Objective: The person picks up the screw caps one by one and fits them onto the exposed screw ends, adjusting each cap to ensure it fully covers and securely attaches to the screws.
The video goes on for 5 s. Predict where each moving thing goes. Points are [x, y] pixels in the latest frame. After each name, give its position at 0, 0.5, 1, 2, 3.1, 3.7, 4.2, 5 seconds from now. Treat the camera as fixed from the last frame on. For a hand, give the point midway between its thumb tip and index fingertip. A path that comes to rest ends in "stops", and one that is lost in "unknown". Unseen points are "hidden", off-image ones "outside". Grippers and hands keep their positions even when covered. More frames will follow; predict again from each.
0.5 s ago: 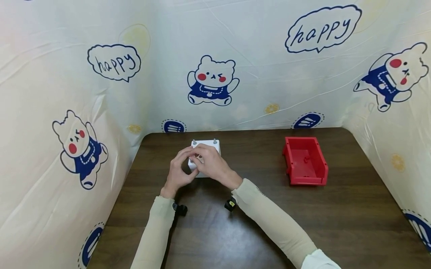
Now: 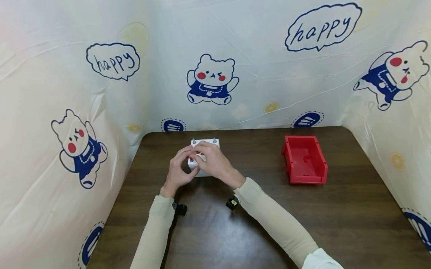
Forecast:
right hand: [184, 155] [189, 153] [196, 154] [210, 154] [227, 154] [236, 153] [244, 152] [258, 149]

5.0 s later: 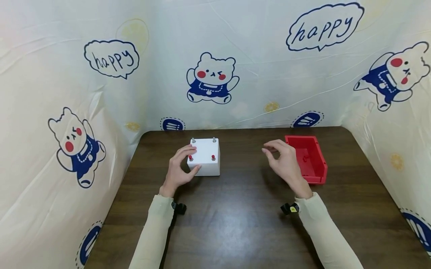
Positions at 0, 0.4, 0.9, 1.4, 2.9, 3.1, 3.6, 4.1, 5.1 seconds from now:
right hand: [258, 149] [263, 149] [269, 149] [273, 149] [288, 150] [289, 151] [292, 152] [295, 154] [297, 159]

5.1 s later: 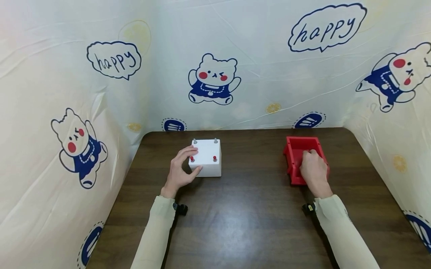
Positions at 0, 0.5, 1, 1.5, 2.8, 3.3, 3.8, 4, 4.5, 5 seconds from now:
right hand: [299, 160] [299, 162] [298, 162] [297, 162] [296, 156] [294, 154] [294, 150] [292, 148] [282, 146] [273, 144]

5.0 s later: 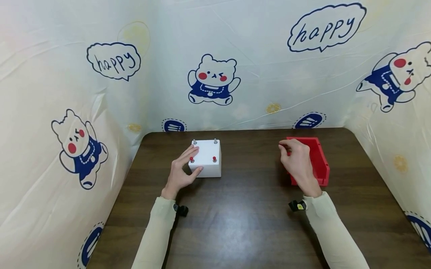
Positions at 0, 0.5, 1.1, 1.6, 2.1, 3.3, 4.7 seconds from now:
small red screw cap: [279, 143] [272, 142] [267, 139] [263, 137] [259, 136] [246, 132] [236, 130]
right hand: [273, 144] [266, 142] [262, 139] [257, 137] [253, 137] [239, 131] [230, 130]

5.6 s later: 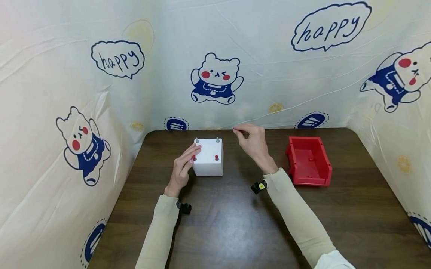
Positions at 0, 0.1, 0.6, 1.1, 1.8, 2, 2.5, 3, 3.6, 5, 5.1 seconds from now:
small red screw cap: [234, 130] [233, 130] [230, 130] [227, 130] [223, 132] [222, 132] [221, 134] [219, 135] stops
right hand: [227, 129] [227, 129] [224, 129] [220, 129] [216, 132] [215, 132] [214, 134] [212, 135] stops

